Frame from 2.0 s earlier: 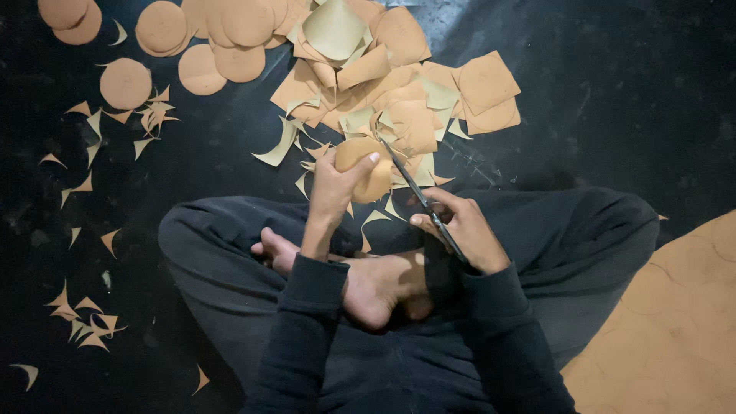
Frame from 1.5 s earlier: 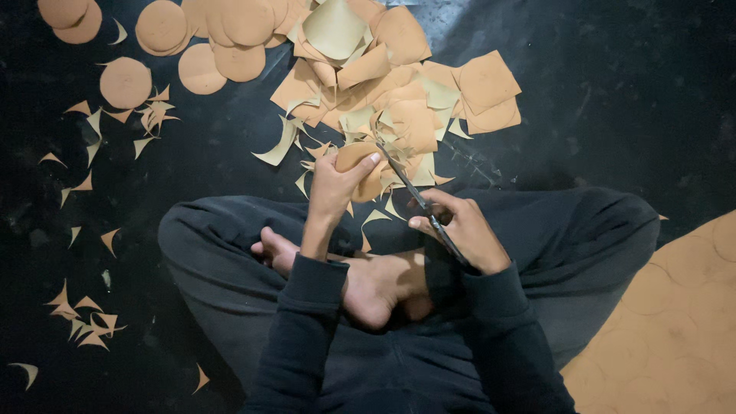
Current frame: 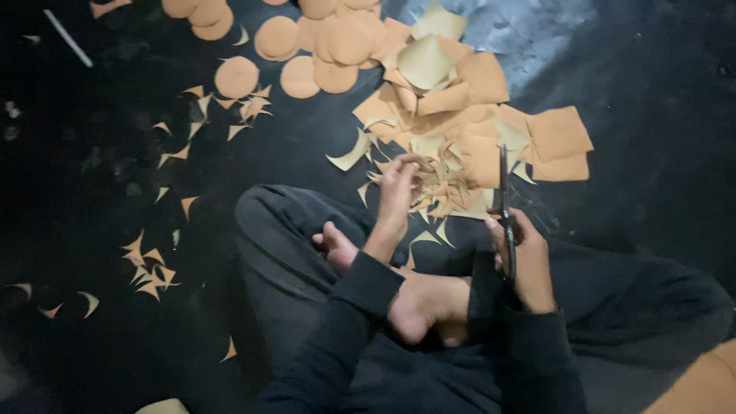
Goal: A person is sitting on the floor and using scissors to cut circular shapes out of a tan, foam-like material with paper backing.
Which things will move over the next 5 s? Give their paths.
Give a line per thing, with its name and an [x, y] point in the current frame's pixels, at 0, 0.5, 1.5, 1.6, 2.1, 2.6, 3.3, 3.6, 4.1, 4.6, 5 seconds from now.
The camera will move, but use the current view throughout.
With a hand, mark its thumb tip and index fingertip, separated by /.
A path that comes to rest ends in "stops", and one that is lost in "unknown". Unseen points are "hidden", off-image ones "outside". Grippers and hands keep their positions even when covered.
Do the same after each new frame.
black scissors: [506, 213] [506, 210] [490, 212] [489, 212] [490, 213] [490, 212] [488, 211] [490, 212] [508, 209] [517, 206] [483, 213]
tan paper-backed foam piece: hidden hidden [438, 132] [435, 132] [430, 154] [433, 165] [430, 159] [429, 152] [464, 178] [467, 207] [440, 165]
left hand: [418, 166]/[422, 160] [431, 160]/[432, 142] [429, 139]/[426, 141] [422, 128]/[418, 131] [414, 166]/[419, 133] [419, 162]/[437, 135] [422, 182]/[436, 152] [438, 162]/[438, 155] [449, 158]/[440, 146] [481, 223]/[479, 204] [456, 161]/[443, 144]
right hand: [489, 221]/[489, 214] [487, 217]/[490, 213] [476, 225]/[477, 218] [475, 226]/[477, 219] [471, 227]/[479, 216] [476, 226]/[484, 214] [477, 226]/[482, 216] [476, 225]/[481, 216] [493, 219]/[490, 204] [483, 224]/[502, 206] [474, 236]/[467, 209]

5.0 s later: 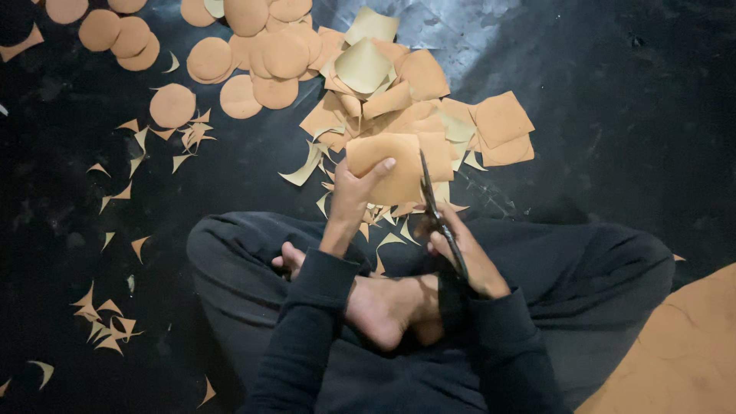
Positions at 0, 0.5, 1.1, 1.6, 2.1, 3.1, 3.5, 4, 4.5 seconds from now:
black scissors: [434, 209] [438, 209] [446, 206] [447, 205] [445, 207] [447, 213] stops
tan paper-backed foam piece: [385, 168] [395, 177] [404, 179] [404, 178] [399, 176] [396, 177] [404, 184] stops
left hand: [400, 162]/[385, 147] [410, 171]/[396, 158] [415, 178]/[405, 164] [408, 167]/[400, 166] [400, 161]/[393, 159] [396, 163]/[388, 155] [407, 173]/[400, 162] [404, 169]/[400, 162] [399, 166]/[395, 159]
right hand: [428, 234]/[419, 207] [444, 228]/[419, 208] [449, 224]/[423, 210] [443, 221]/[428, 213] [438, 225]/[430, 217] [438, 231]/[434, 221] [447, 229]/[432, 217] [444, 227]/[433, 217] [445, 230]/[437, 220]

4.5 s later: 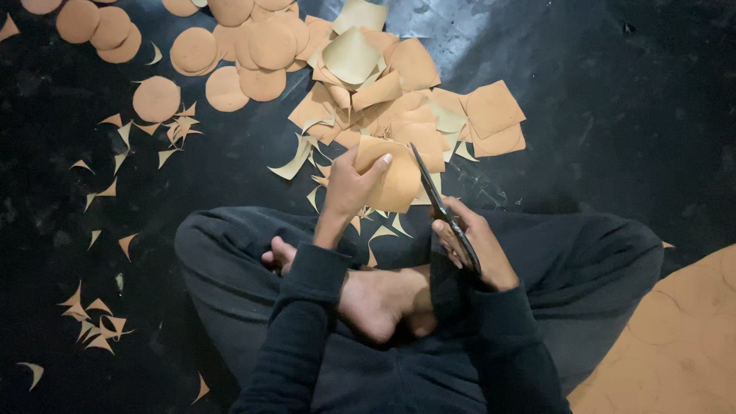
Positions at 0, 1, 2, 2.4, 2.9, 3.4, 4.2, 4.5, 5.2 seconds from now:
black scissors: [438, 207] [438, 214] [434, 220] [437, 216] [438, 217] [434, 221] [443, 216] [431, 205] [438, 204]
tan paper-backed foam piece: [389, 175] [381, 182] [372, 194] [385, 199] [384, 197] [374, 202] [387, 185] [381, 162] [391, 166]
left hand: [388, 158]/[384, 151] [387, 162]/[381, 163] [385, 184]/[382, 179] [399, 191]/[399, 181] [398, 188]/[398, 185] [387, 192]/[386, 191] [390, 197]/[389, 183] [376, 155]/[365, 134] [385, 160]/[380, 150]
right hand: [435, 222]/[428, 212] [434, 232]/[429, 220] [432, 246]/[427, 231] [437, 239]/[426, 226] [435, 235]/[430, 222] [434, 245]/[430, 231] [434, 233]/[438, 218] [415, 224]/[421, 213] [428, 218]/[421, 213]

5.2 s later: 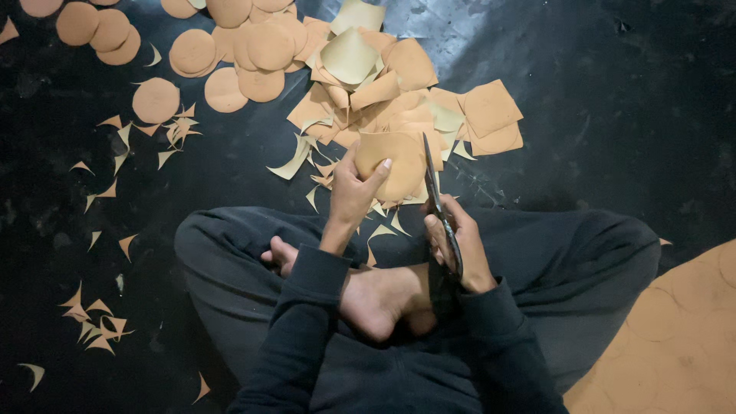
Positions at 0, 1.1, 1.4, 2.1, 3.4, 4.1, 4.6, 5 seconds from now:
black scissors: [436, 202] [435, 203] [436, 201] [437, 205] [437, 214] [433, 216] [430, 220] [430, 223]
tan paper-backed foam piece: [389, 166] [386, 167] [388, 169] [385, 167] [380, 176] [374, 185] [371, 188] [366, 195]
left hand: [383, 160]/[378, 150] [379, 158]/[376, 150] [382, 160]/[377, 151] [379, 159]/[375, 150] [377, 158]/[376, 152] [375, 170]/[377, 165] [366, 168]/[370, 166] [371, 177]/[374, 176]
right hand: [426, 216]/[419, 212] [430, 221]/[422, 209] [432, 218]/[422, 209] [429, 220]/[428, 211] [427, 228]/[427, 216] [427, 234]/[424, 224] [429, 238]/[425, 229] [426, 242]/[423, 231]

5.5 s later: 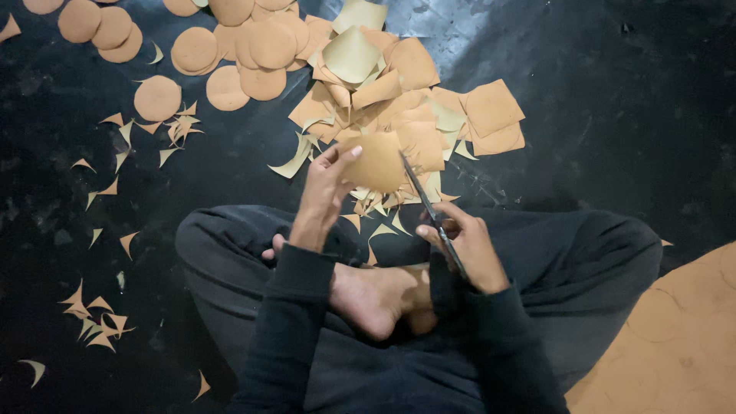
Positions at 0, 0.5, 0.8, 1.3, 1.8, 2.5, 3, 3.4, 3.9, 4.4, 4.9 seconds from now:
black scissors: [430, 212] [425, 209] [424, 210] [422, 212] [423, 214] [423, 216] [423, 218] [424, 221] [423, 219] [423, 216] [450, 187]
tan paper-backed foam piece: [373, 161] [375, 167] [376, 171] [372, 173] [370, 175] [368, 181] [365, 185] [365, 189] [372, 195] [379, 201] [398, 228]
left hand: [361, 151]/[357, 141] [389, 162]/[370, 144] [387, 159]/[373, 149] [386, 158]/[373, 150] [384, 158]/[374, 153] [382, 168]/[375, 165] [382, 173]/[377, 170] [382, 179]/[378, 176] [396, 189]/[390, 185] [400, 194]/[395, 191] [408, 230]/[416, 209]
right hand: [418, 231]/[424, 214] [414, 222]/[413, 213] [414, 224]/[414, 215] [414, 227]/[413, 219] [412, 232]/[413, 222] [416, 235]/[415, 222] [417, 242]/[414, 225] [419, 242]/[418, 227] [418, 243]/[415, 227] [416, 237]/[414, 224] [422, 210]/[438, 190]

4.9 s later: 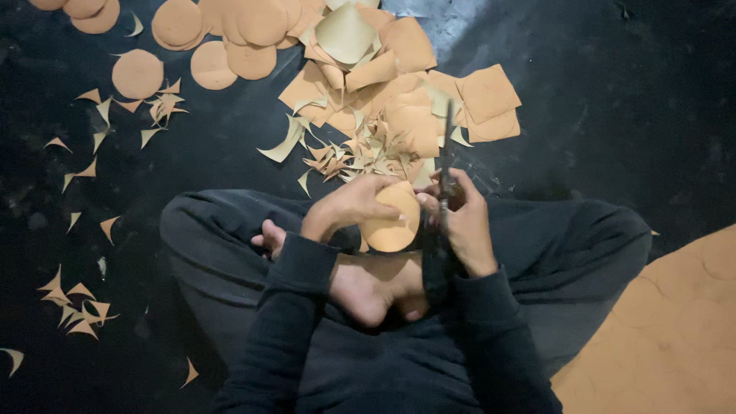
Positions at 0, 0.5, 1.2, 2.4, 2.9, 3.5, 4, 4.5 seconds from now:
black scissors: [445, 175] [452, 170] [420, 192] [424, 187] [420, 192] [416, 193] [417, 193] [412, 197]
tan paper-backed foam piece: [391, 216] [376, 160] [379, 157] [385, 159] [375, 158] [368, 157] [369, 158] [360, 160]
left hand: [401, 218]/[410, 196] [388, 154]/[375, 134] [394, 163]/[374, 129] [405, 163]/[381, 131] [391, 147]/[374, 133] [380, 144]/[369, 135] [386, 148]/[372, 138] [374, 142]/[367, 138]
right hand: [416, 198]/[433, 178] [426, 189]/[435, 170] [415, 205]/[401, 194] [416, 198]/[406, 200] [411, 206]/[407, 203] [407, 211]/[405, 204] [410, 210]/[406, 207] [405, 216]/[406, 210]

